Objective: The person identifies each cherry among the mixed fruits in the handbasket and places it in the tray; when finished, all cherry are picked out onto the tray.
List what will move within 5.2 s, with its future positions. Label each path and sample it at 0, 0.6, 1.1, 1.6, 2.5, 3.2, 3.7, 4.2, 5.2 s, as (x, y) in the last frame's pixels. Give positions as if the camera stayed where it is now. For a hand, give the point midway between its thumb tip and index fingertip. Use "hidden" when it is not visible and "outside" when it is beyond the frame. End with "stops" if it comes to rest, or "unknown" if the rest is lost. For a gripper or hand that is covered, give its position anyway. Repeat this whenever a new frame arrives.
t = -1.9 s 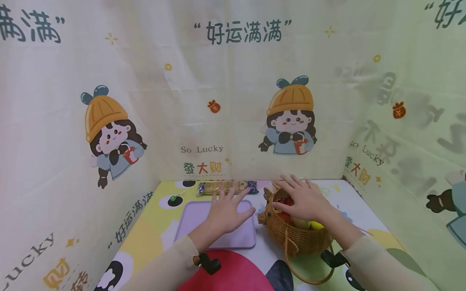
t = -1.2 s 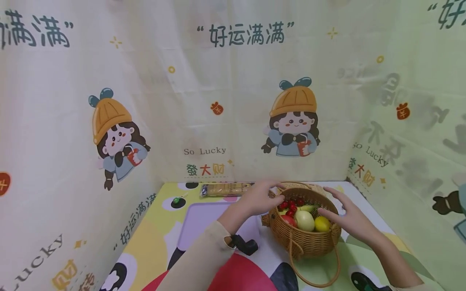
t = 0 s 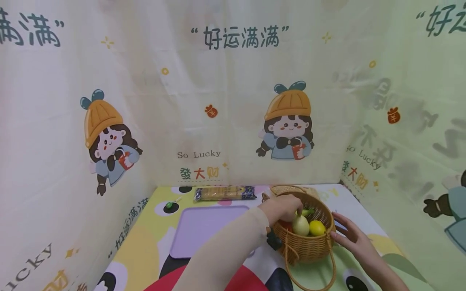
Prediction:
red cherry: hidden hidden hidden hidden (249, 185) (231, 208) (235, 212) (235, 212) hidden
left hand: (299, 219) (293, 217) (293, 218) (296, 211) (254, 190) (235, 211) (239, 215) (239, 217) (240, 209)

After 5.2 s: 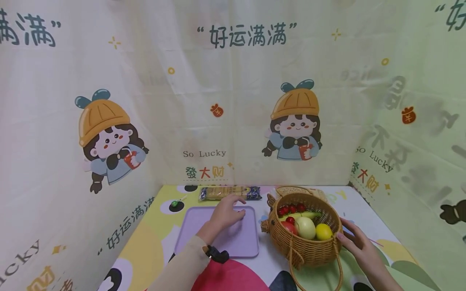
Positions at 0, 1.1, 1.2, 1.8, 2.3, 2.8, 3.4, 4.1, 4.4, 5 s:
red cherry: (290, 221) (290, 221) (290, 221) hidden hidden hidden hidden hidden (302, 208) (282, 196)
left hand: (245, 210) (284, 206) (286, 207) (302, 212) (303, 220) (301, 227) (302, 229) (305, 223) (309, 216) (288, 201)

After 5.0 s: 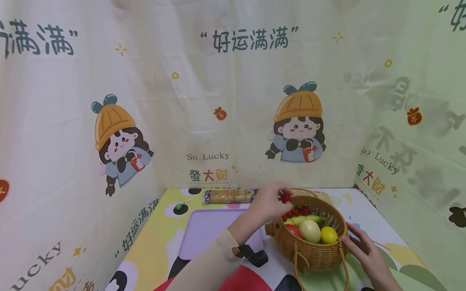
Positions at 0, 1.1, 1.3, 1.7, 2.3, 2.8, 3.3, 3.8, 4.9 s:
red cherry: (285, 197) (224, 210) (223, 213) (222, 215) stops
left hand: (292, 202) (229, 213) (227, 216) (226, 218) (226, 213) (244, 202) (287, 203) (305, 222) unknown

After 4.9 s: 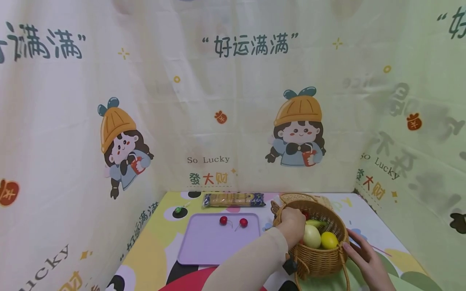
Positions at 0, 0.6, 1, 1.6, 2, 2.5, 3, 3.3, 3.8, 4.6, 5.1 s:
red cherry: hidden hidden hidden (306, 216) (287, 208) (245, 209) (213, 216) (207, 220) (204, 224) stops

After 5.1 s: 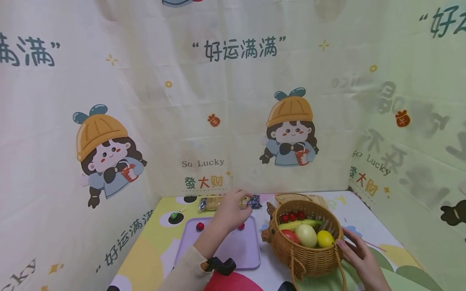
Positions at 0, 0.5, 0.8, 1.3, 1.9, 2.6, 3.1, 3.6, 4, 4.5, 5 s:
red cherry: (285, 218) hidden hidden hidden hidden hidden hidden (302, 219) (294, 214) (274, 212) (254, 223)
left hand: (252, 205) (294, 215) (302, 223) (300, 234) (299, 230) (300, 230) (307, 230) (311, 224) (305, 220) (283, 217) (260, 228)

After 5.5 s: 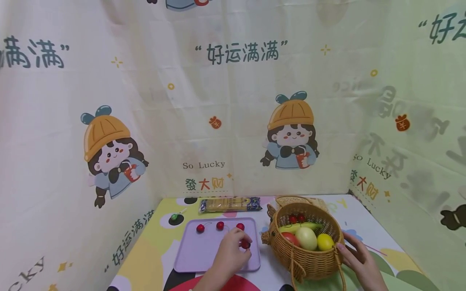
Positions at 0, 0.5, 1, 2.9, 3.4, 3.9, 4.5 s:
red cherry: (245, 243) (242, 251) (241, 253) hidden hidden hidden hidden
left hand: (251, 251) (248, 257) (248, 259) (312, 227) (305, 232) (302, 229) (306, 222)

